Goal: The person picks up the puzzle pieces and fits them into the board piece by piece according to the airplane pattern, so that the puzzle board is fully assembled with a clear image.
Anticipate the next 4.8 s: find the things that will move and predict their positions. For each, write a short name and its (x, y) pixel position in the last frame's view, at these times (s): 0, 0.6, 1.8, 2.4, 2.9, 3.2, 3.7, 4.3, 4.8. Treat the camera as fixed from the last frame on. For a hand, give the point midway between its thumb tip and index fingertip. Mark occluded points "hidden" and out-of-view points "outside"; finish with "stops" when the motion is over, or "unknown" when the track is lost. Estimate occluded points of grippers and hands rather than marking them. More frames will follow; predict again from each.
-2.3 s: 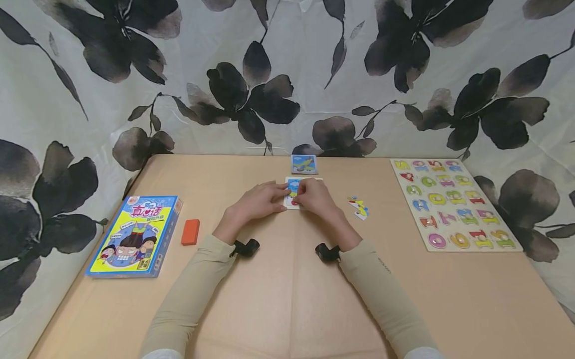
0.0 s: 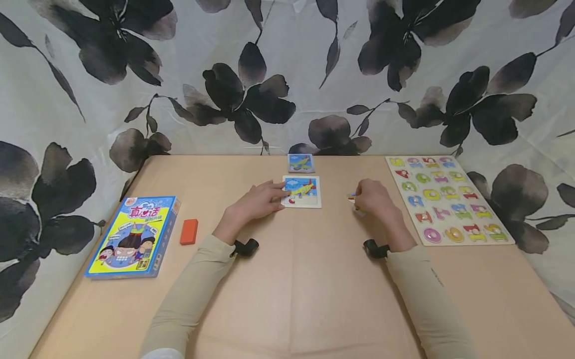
airplane puzzle piece: (352, 199) (346, 197) (298, 197) stops
right hand: (358, 200) (350, 197) (298, 194) (299, 198) (305, 199) (306, 199) (315, 196) (356, 208) (359, 209)

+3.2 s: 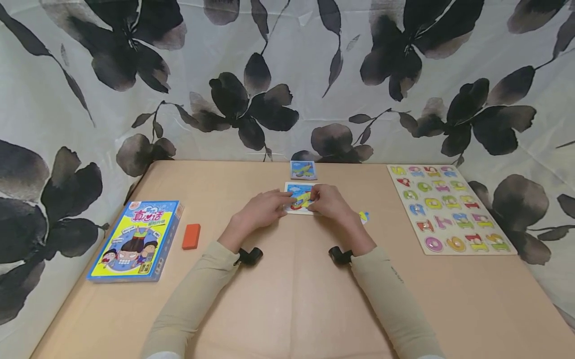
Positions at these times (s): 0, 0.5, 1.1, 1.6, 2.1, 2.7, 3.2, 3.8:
airplane puzzle piece: (364, 217) (364, 217) (364, 217) (361, 216) (361, 215) (343, 202) (317, 203) (312, 205)
right hand: (308, 205) (317, 203) (358, 215) (360, 216) (363, 216) (337, 201) (313, 200) (313, 202)

